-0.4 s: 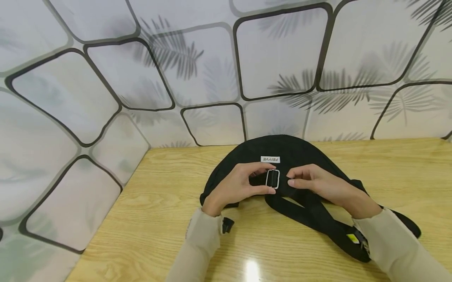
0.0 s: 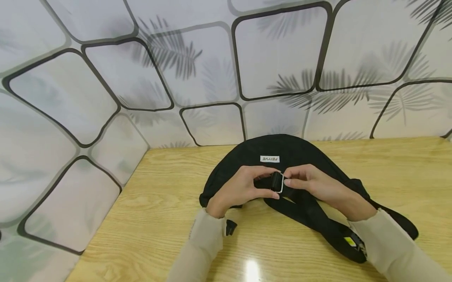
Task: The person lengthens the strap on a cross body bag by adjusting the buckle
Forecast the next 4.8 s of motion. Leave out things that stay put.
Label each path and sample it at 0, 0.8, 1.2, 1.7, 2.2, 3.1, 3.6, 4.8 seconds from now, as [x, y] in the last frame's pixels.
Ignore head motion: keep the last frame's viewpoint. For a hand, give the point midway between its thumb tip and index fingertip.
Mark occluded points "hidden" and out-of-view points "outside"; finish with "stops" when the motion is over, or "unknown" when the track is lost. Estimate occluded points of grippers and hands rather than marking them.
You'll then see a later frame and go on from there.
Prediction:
black crossbody bag strap with metal slider buckle: [277, 183] [266, 172] [279, 183] [269, 175] [264, 170] [275, 174] [278, 178] [283, 177]
left hand: [280, 184] [267, 173] [281, 186] [269, 175] [263, 171] [275, 176] [281, 185] [276, 182]
right hand: [283, 185] [285, 187] [283, 187] [289, 192] [302, 199] [284, 179] [285, 176] [278, 180]

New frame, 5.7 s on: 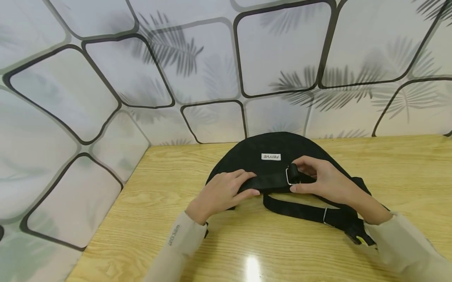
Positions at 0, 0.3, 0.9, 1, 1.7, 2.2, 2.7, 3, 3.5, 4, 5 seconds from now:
black crossbody bag strap with metal slider buckle: [292, 175] [297, 176] [294, 180] [293, 180] [292, 177] [287, 175] [287, 174] [287, 172] [292, 175] [280, 164] [281, 165]
left hand: [256, 185] [248, 184] [243, 187] [244, 188] [287, 180] [285, 180] [288, 173] [289, 173] [296, 177] [281, 165] [283, 170]
right hand: [289, 178] [293, 179] [290, 182] [288, 182] [287, 180] [296, 177] [300, 176] [299, 175] [295, 175] [301, 176] [299, 176]

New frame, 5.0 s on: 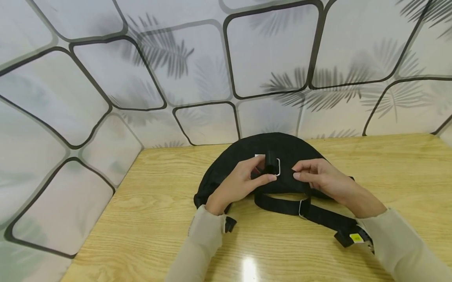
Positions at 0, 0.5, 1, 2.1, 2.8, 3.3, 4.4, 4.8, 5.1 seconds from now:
black crossbody bag strap with metal slider buckle: [273, 166] [285, 174] [285, 176] [288, 178] [298, 176] [304, 178] [331, 185] [348, 192] [354, 198]
left hand: [275, 171] [288, 179] [288, 183] [279, 182] [264, 181] [257, 182] [242, 187] [229, 189] [221, 196]
right hand: [291, 177] [289, 175] [290, 172] [285, 179] [295, 179] [302, 180] [331, 189] [343, 195] [349, 202]

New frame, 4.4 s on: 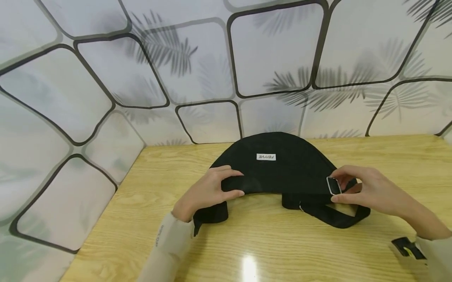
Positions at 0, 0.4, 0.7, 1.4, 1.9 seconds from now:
black crossbody bag strap with metal slider buckle: [333, 186] [350, 192] [356, 198] [359, 209] [357, 208]
left hand: [244, 186] [231, 188] [222, 194] [222, 202] [261, 217]
right hand: [333, 189] [345, 195] [351, 202] [362, 215] [359, 221]

